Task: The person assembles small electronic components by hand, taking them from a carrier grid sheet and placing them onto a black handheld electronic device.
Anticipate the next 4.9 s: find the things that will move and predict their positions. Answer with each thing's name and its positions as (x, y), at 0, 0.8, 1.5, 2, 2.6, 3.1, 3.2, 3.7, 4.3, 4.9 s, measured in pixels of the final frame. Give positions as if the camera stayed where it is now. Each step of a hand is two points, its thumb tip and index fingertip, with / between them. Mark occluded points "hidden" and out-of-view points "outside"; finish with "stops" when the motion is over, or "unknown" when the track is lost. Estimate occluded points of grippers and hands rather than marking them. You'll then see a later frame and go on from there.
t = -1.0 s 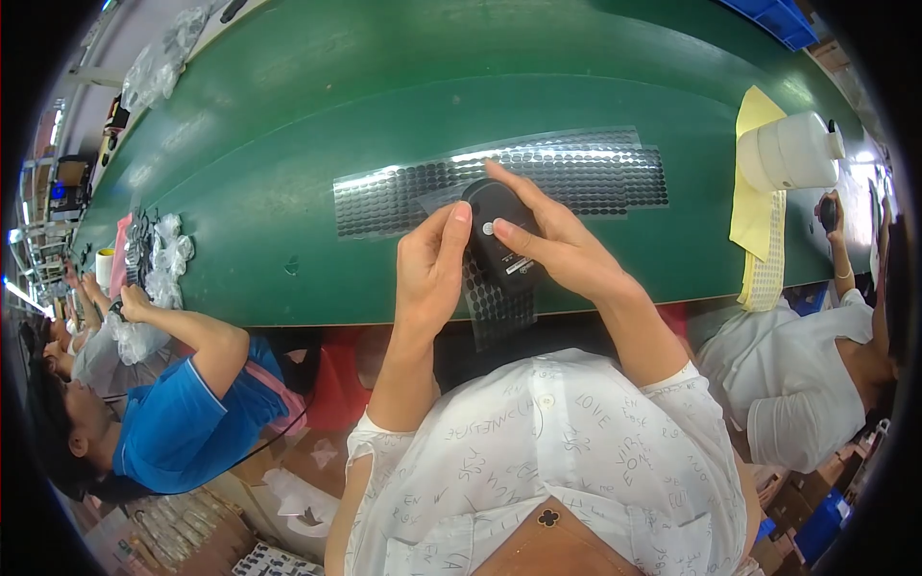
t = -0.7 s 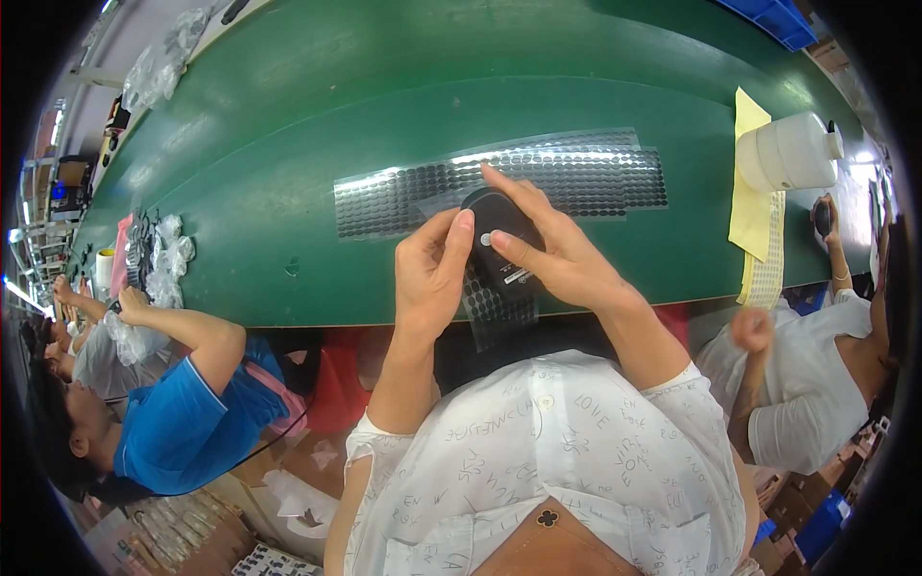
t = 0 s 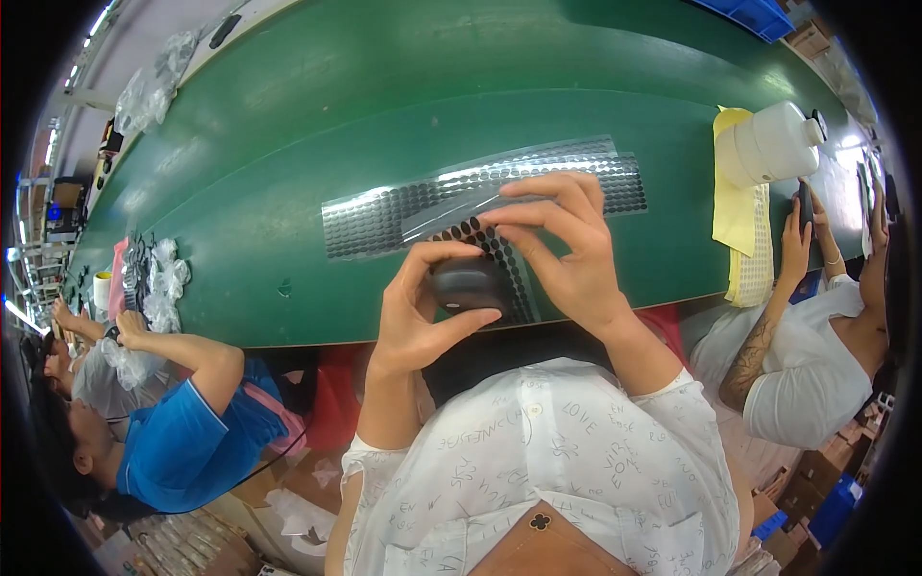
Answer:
black computer mouse: (470, 285) (474, 295) (468, 249) (465, 249) (465, 248) (463, 247) (462, 248) (466, 231) (470, 65) (523, 55)
black computer mouse: hidden (232, 206) (232, 206) (232, 206) (232, 206) (232, 206) (232, 206) (232, 206) (232, 206) (250, 191)
clear sheet of black adhesive pads: (487, 248) (476, 249) (502, 284) (503, 290) (501, 294) (501, 292) (501, 293) (507, 275) (511, 119) (461, 200)
left hand: (496, 318)/(474, 253) (494, 309)/(481, 261) (498, 252)/(465, 218) (503, 248)/(470, 215) (503, 249)/(468, 215) (499, 247)/(464, 215) (497, 248)/(464, 216) (495, 238)/(466, 205) (506, 39)/(477, 69) (246, 192)/(222, 207)
right hand: (506, 231)/(498, 217) (504, 241)/(513, 236) (473, 236)/(482, 228) (467, 245)/(481, 237) (465, 247)/(478, 238) (471, 235)/(480, 219) (470, 234)/(479, 218) (488, 209)/(489, 194) (511, 118)/(506, 115) (486, 195)/(478, 178)

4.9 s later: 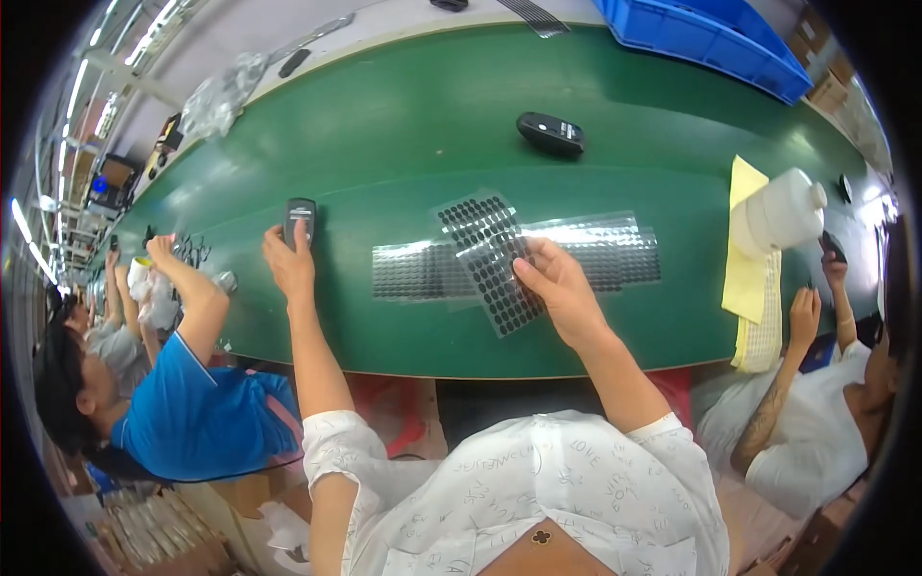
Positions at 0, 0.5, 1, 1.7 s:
black computer mouse: (300, 225) (425, 316) (508, 354) (494, 338)
clear sheet of black adhesive pads: (493, 262) (509, 297) (506, 310) (494, 393)
left hand: (296, 225)/(271, 234) (412, 297)/(443, 277) (524, 367)/(516, 325) (512, 342)/(508, 320)
right hand: (515, 260)/(509, 244) (537, 316)/(538, 292) (531, 305)/(529, 291) (533, 302)/(528, 297)

